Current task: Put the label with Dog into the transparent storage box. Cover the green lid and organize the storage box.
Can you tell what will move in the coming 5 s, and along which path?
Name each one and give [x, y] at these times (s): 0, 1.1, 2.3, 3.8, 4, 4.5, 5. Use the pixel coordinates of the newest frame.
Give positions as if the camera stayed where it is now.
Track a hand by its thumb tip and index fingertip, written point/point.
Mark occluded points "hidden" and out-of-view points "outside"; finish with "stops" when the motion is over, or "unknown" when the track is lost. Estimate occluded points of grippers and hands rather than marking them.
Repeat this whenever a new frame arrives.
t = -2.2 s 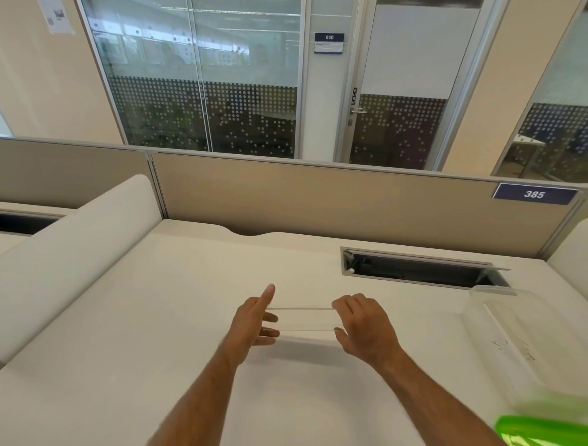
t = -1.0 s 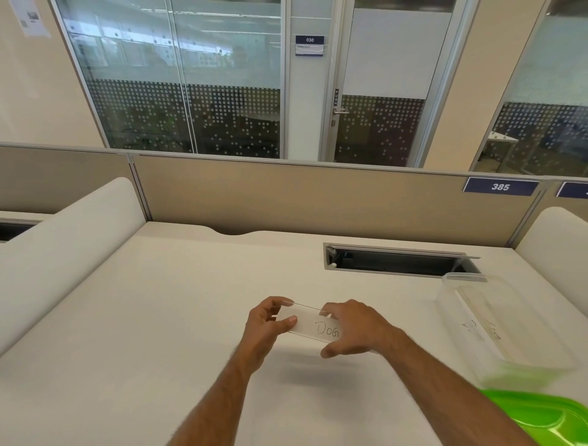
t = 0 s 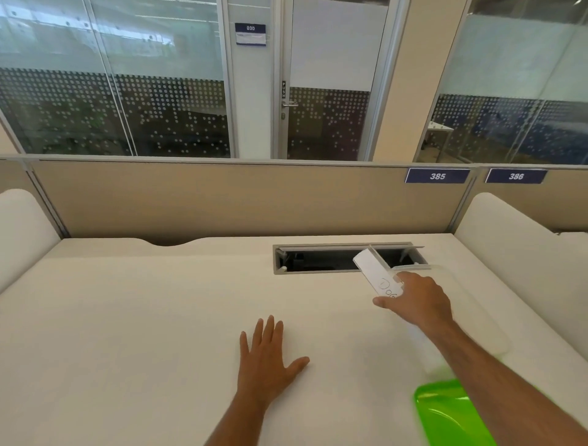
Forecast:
white label marked Dog: [390, 288] [442, 310] [437, 317] stops
green plastic lid: [459, 421] [459, 421] [459, 421] outside outside [546, 445] [504, 359]
left hand: [305, 356]/[277, 320] [308, 348]/[278, 315] [306, 346]/[278, 316] [420, 405]/[414, 403] [422, 402]/[416, 404] [424, 373]/[421, 383] [391, 300]/[389, 294]
right hand: [375, 299]/[398, 278] [431, 318]/[455, 314] [437, 302]/[455, 294] [557, 438]/[547, 420] [563, 436]/[549, 419] [581, 407]/[579, 414] [528, 338]/[526, 325]

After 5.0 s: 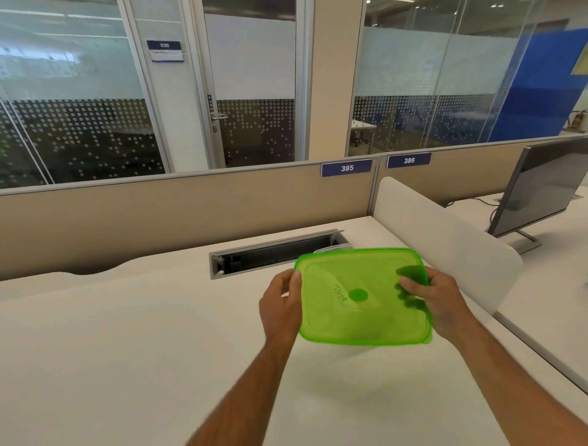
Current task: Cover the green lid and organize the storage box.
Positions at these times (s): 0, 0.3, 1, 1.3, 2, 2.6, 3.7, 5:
green plastic lid: [361, 296] [339, 264] [331, 276] [341, 280] [358, 260] [341, 273] [364, 280] [356, 281]
left hand: [296, 274]/[296, 271] [293, 261]/[297, 262] [312, 288]/[309, 280] [308, 286]/[311, 282] [340, 293]/[330, 289] [308, 278]/[306, 277] [331, 277]/[332, 276] [327, 273]/[319, 277]
right hand: [398, 282]/[397, 272] [372, 275]/[361, 265] [348, 321]/[351, 285] [363, 278]/[370, 273] [354, 277]/[358, 271] [382, 281]/[379, 277] [383, 262]/[389, 267] [372, 264]/[383, 280]

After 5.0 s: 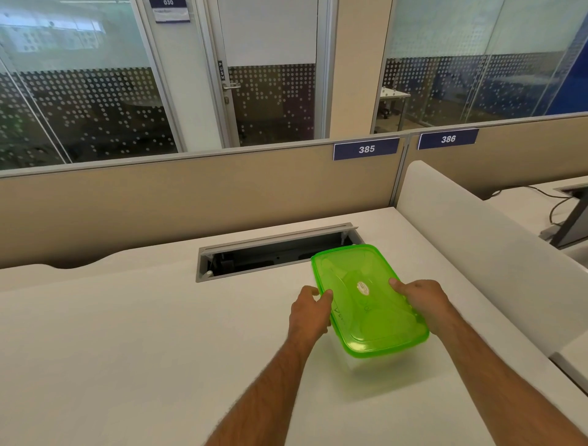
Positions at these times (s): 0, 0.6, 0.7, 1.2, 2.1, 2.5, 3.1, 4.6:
left hand: [328, 290]/[319, 293] [320, 261]/[314, 270] [319, 258]/[315, 269] [320, 262]/[316, 268] [318, 257]/[313, 266] [319, 257]/[312, 271] [343, 315]/[321, 313] [355, 342]/[331, 335]
right hand: [387, 280]/[401, 301] [375, 263]/[389, 273] [371, 251]/[384, 266] [367, 247]/[379, 258] [368, 247]/[377, 259] [369, 244]/[374, 262] [386, 296]/[398, 298] [407, 330]/[417, 335]

